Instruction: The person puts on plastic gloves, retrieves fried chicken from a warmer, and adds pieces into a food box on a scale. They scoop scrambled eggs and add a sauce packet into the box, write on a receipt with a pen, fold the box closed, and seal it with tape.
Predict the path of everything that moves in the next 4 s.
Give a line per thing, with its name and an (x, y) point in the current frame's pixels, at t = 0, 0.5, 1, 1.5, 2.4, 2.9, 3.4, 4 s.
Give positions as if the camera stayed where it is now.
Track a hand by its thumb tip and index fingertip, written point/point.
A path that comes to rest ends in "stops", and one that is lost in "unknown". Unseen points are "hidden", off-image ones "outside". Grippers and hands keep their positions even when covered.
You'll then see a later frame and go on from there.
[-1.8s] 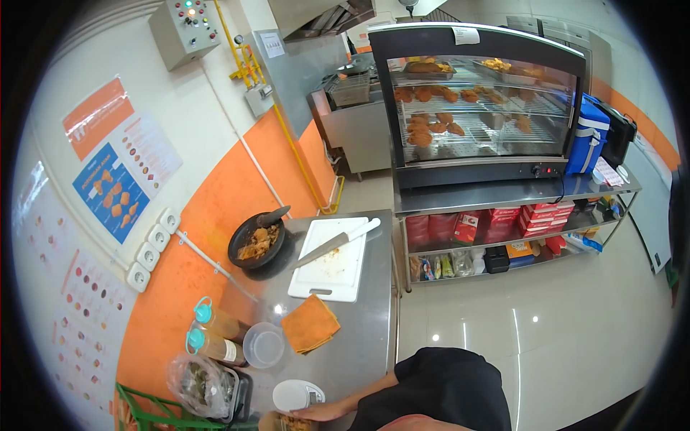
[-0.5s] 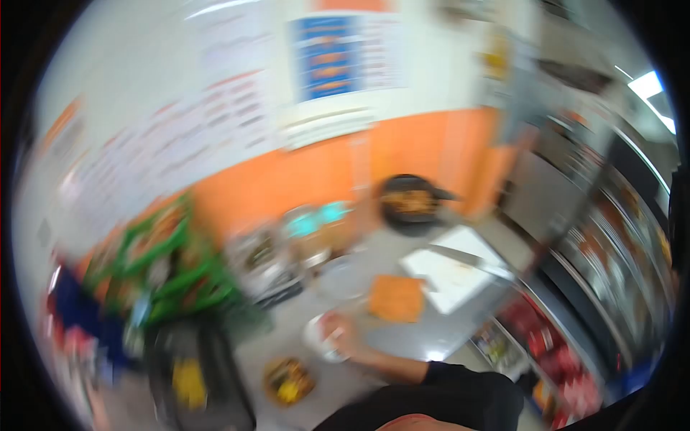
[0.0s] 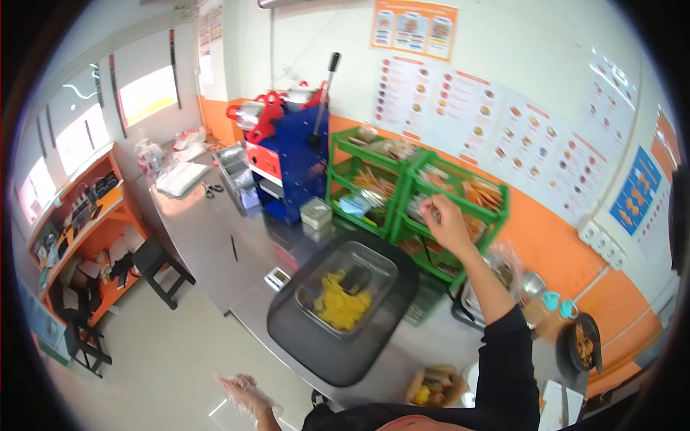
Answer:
small clear sauce packet: hidden hidden (374, 129) (357, 119) (442, 360) (432, 376) (437, 374) hidden
clear plastic glove: (244, 394) (213, 355) (213, 346) (207, 333) (395, 371) (382, 372) (388, 384) (389, 392)
left hand: (213, 378)/(236, 385) (200, 340)/(206, 347) (202, 342)/(212, 346) (198, 326)/(208, 333) (431, 354)/(435, 353) (410, 358)/(407, 353) (418, 376)/(416, 369) (422, 390)/(421, 374)
right hand: (423, 209)/(424, 206) (359, 133)/(360, 131) (364, 136)/(369, 134) (355, 118)/(358, 119) (454, 374)/(450, 360) (441, 386)/(438, 370) (470, 383)/(470, 367) (452, 402)/(450, 389)

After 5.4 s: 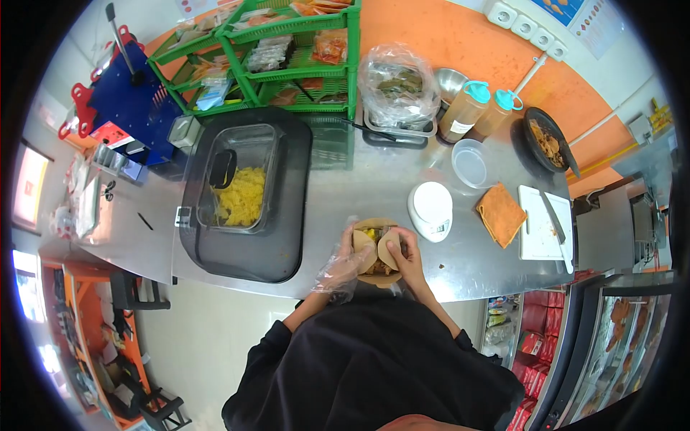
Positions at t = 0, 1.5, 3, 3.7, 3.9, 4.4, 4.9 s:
clear plastic glove: (343, 266) (354, 262) (346, 267) (336, 275) (333, 270) (291, 220) (330, 192)
left hand: (369, 246)/(354, 219) (392, 250)/(386, 235) (383, 250)/(371, 227) (369, 254)/(354, 245) (367, 250)/(358, 232) (254, 195)/(255, 176) (341, 188)/(320, 158)
right hand: (386, 245)/(386, 229) (387, 256)/(396, 252) (396, 251)/(399, 253) (394, 251)/(402, 237) (387, 254)/(396, 224) (384, 265)/(378, 243) (336, 235)/(325, 190)

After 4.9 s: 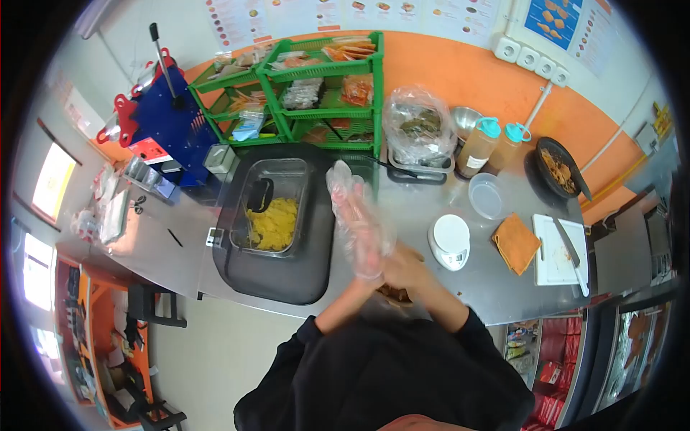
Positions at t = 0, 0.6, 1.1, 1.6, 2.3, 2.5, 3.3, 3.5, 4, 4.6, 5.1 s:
clear plastic glove: (358, 221) (364, 184) stops
white paper receipt: hidden hidden hidden hidden hidden outside (385, 327) (381, 313) (374, 310) stops
black pen: hidden hidden hidden hidden hidden (540, 342) (406, 306) (410, 298) (398, 297) (392, 291) (392, 291)
left hand: (369, 216)/(352, 188) (352, 284)/(348, 273) (361, 354)/(353, 344) (471, 383)/(470, 372) (551, 370)/(551, 357) (526, 382)/(526, 372) (377, 319)/(364, 309) (379, 309)/(365, 299) (382, 314)/(362, 302) stops
right hand: (365, 251)/(356, 214) (427, 197)/(424, 188) (450, 194)/(451, 187) (639, 361)/(638, 355) (612, 314)/(611, 302) (521, 356)/(519, 346) (385, 286)/(377, 274) (391, 286)/(387, 301) (382, 298)/(379, 296) (376, 303)/(374, 300) (376, 302)/(374, 299)

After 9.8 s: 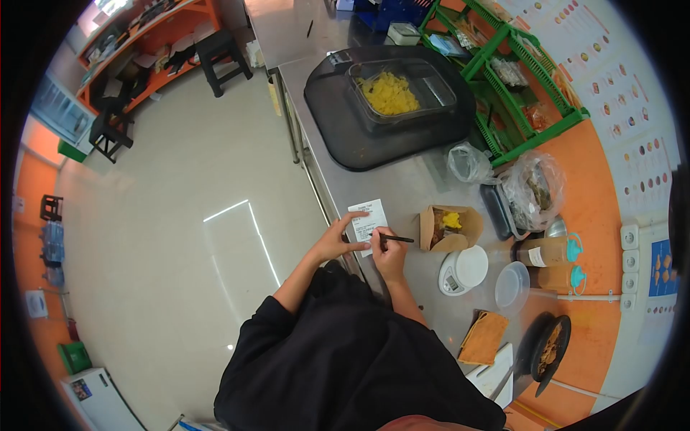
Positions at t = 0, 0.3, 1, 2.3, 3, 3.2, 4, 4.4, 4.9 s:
right hand: (374, 230)/(375, 230) (373, 230)/(374, 231) (375, 222)/(375, 223) (371, 224)/(371, 224) (370, 224)/(368, 222) (381, 226)/(380, 225) (371, 238)/(373, 238) (381, 233)/(382, 235) (390, 236)/(395, 242)

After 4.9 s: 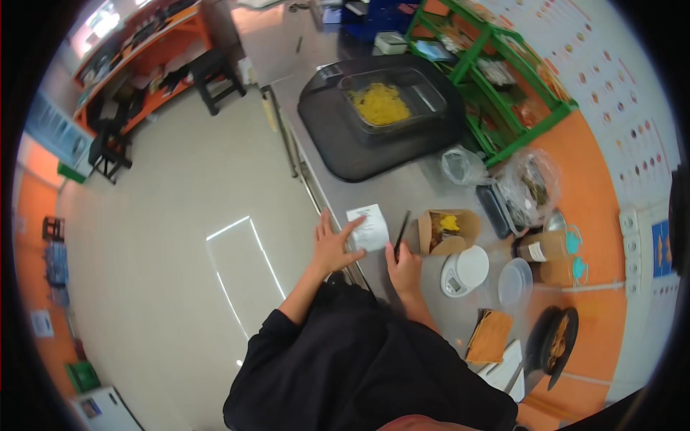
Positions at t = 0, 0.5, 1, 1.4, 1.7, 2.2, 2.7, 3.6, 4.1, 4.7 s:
brown paper food box: (447, 231) (449, 233) (452, 233) (446, 231) (448, 240) (451, 242) (452, 248) (450, 252) stops
black pen: (401, 235) (439, 255) stops
left hand: (361, 255)/(359, 218) (425, 235)/(423, 216) (444, 247)/(447, 227) (451, 234)/(446, 193) (443, 246)/(453, 222) (442, 258)/(462, 226) (451, 244)/(457, 230) (455, 249)/(459, 244) stops
right hand: (389, 243)/(395, 248) (478, 233)/(484, 225) (455, 241)/(477, 223) (453, 247)/(462, 229) (460, 252)/(465, 240) (465, 253)/(460, 237) (455, 256)/(465, 255) (452, 252)/(456, 253) stops

